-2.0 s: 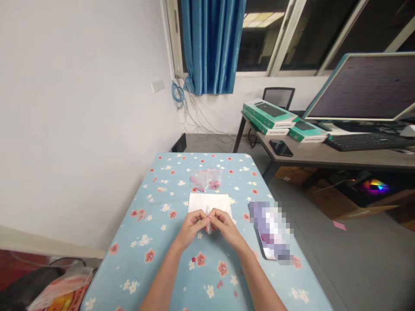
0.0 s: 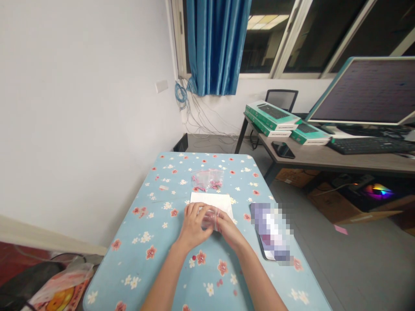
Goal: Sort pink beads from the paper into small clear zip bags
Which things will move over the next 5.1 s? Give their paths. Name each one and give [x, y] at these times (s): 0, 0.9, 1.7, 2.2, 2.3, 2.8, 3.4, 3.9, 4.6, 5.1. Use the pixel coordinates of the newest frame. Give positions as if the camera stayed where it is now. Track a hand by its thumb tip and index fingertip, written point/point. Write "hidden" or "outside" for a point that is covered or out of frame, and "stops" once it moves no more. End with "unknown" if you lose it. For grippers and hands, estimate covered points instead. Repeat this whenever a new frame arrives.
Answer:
small clear zip bag: [211, 219] [198, 217] [199, 215] [209, 213] [209, 212] [195, 216] [164, 221] [167, 206] [171, 204] [167, 204]
handful of pink beads: hidden [217, 218] [219, 219] [222, 218] [223, 217] [222, 218] hidden hidden hidden [211, 211]
left hand: [210, 224]/[213, 208] [200, 207]/[198, 201] [196, 205]/[194, 199] [206, 218]/[206, 199] [204, 215]/[203, 198] [190, 205]/[188, 193] [167, 200]/[166, 192] [166, 200]/[164, 194] [179, 204]/[178, 196] [182, 203]/[181, 196]
right hand: [208, 216]/[203, 206] [213, 210]/[209, 203] [217, 208]/[213, 200] [219, 208]/[218, 201] [220, 208]/[220, 202] [221, 204]/[221, 207] [201, 202]/[204, 205] [203, 201]/[205, 202] [203, 201]/[205, 201] [220, 191]/[221, 197]

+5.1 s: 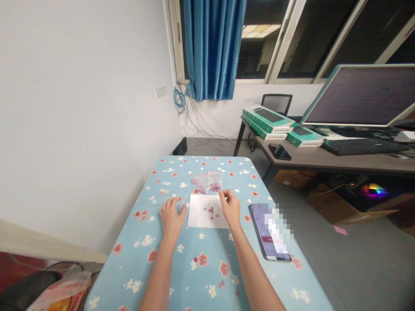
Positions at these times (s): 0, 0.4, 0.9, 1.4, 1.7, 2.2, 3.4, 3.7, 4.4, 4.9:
small clear zip bag: [199, 181] [199, 181] [199, 183] [202, 201] [204, 202] [202, 203] [204, 212] [201, 211] [203, 211] [207, 206]
handful of pink beads: hidden hidden hidden [201, 202] [203, 205] [202, 207] hidden hidden hidden [212, 209]
left hand: [183, 206]/[182, 199] [196, 192]/[197, 188] [199, 189]/[200, 183] [193, 200]/[190, 196] [196, 203]/[192, 199] [194, 202]/[190, 199] [201, 212]/[202, 213] [207, 214]/[199, 196] [204, 215]/[205, 200] [208, 214]/[202, 195]
right hand: [220, 193]/[221, 199] [226, 197]/[225, 203] [223, 198]/[220, 202] [214, 201]/[210, 200] [216, 201]/[212, 201] [212, 205]/[212, 209] [213, 206]/[212, 209] [208, 210]/[207, 211] [202, 211]/[197, 207] [219, 200]/[215, 200]

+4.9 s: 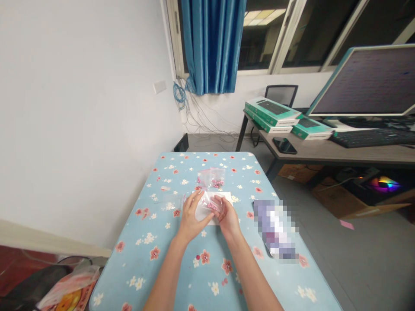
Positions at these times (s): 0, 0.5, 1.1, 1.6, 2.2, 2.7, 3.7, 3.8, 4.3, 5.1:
small clear zip bag: [208, 203] [210, 206] [206, 204] [188, 194] [177, 198] [175, 201] [177, 201] [178, 201] [178, 202] [174, 200]
left hand: [210, 212]/[204, 192] [204, 207]/[206, 201] [202, 206]/[204, 196] [180, 196]/[180, 194] [176, 199]/[170, 195] [173, 201]/[171, 198] [182, 201]/[182, 197] [182, 201]/[181, 197] [184, 202]/[183, 196] [185, 205]/[178, 195]
right hand: [221, 197]/[217, 196] [218, 200]/[215, 200] [213, 200]/[210, 205] [223, 195]/[220, 205] [208, 196]/[210, 204] [208, 198]/[210, 202] [211, 194]/[212, 199] [211, 194]/[212, 199] [223, 191]/[221, 199] [224, 193]/[219, 200]

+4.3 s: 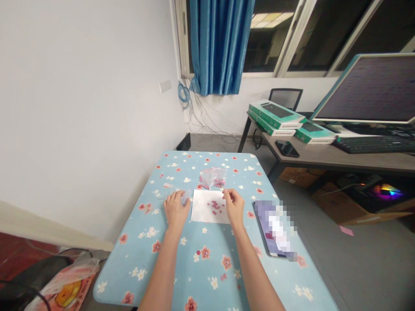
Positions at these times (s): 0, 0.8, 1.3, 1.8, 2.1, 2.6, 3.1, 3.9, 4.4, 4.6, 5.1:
small clear zip bag: [206, 178] [206, 178] [206, 178] [206, 178] [205, 180] [203, 195] [205, 198] stops
left hand: [186, 199]/[185, 193] [186, 202]/[181, 192] [192, 201]/[185, 189] [206, 186]/[206, 180] [205, 185]/[207, 186] [190, 187]/[188, 188] [199, 195]/[191, 192] [207, 199]/[206, 197] [207, 200]/[209, 200] [207, 202]/[209, 202] [204, 202]/[205, 203]
right hand: [225, 190]/[223, 198] [226, 192]/[221, 199] [228, 191]/[222, 198] [232, 190]/[225, 196] [231, 190]/[225, 196] [219, 194]/[215, 195] [216, 197]/[216, 202] [209, 202]/[206, 199] [212, 200]/[209, 202] stops

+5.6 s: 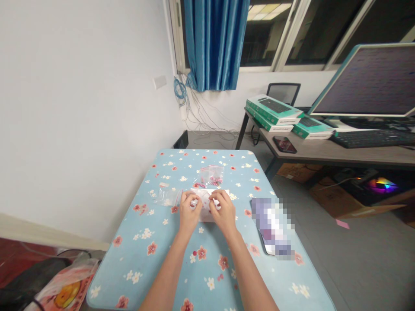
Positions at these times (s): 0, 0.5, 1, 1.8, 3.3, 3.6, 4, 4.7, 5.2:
small clear zip bag: [204, 200] [201, 195] [200, 192] [200, 197] [174, 194] [174, 195] [168, 194] stops
handful of pink beads: hidden [203, 200] [206, 199] [206, 207] [210, 199] [211, 199] [211, 199] [212, 199] [212, 204]
left hand: [199, 199]/[201, 201] [195, 195]/[193, 189] [194, 195]/[186, 184] [196, 198]/[190, 187] [172, 189]/[166, 184] [168, 189]/[162, 184] [157, 193]/[152, 191] [172, 194]/[168, 187] [177, 197]/[177, 195]
right hand: [213, 201]/[208, 199] [208, 198]/[204, 194] [210, 197]/[209, 195] [209, 198]/[207, 197] [210, 195]/[211, 199] [209, 195]/[211, 199] [209, 194]/[211, 200] [209, 194]/[211, 199] [216, 189]/[216, 197]

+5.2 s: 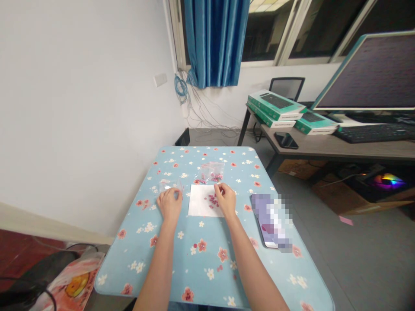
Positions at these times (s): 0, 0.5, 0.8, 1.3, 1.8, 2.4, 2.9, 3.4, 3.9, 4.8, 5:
small clear zip bag: [207, 172] [207, 172] [207, 172] [207, 172] [207, 172] [207, 172] [207, 172] [207, 172] [210, 173] [200, 195] [200, 197]
left hand: [179, 193]/[179, 191] [172, 192]/[173, 191] [168, 200]/[170, 198] [176, 202]/[177, 194] [179, 192]/[179, 191] [188, 195]/[188, 193] [190, 187]/[193, 183] [194, 185]/[197, 178] [218, 178]/[219, 175] [193, 187]/[191, 188] [193, 189]/[190, 189]
right hand: [216, 185]/[216, 193] [217, 185]/[217, 193] [217, 184]/[216, 193] [217, 185]/[216, 193] [217, 185]/[216, 193] [218, 185]/[216, 193] [218, 184]/[216, 193] [218, 184]/[216, 192] [219, 183]/[217, 192] [211, 189]/[208, 195] [211, 192]/[208, 196]

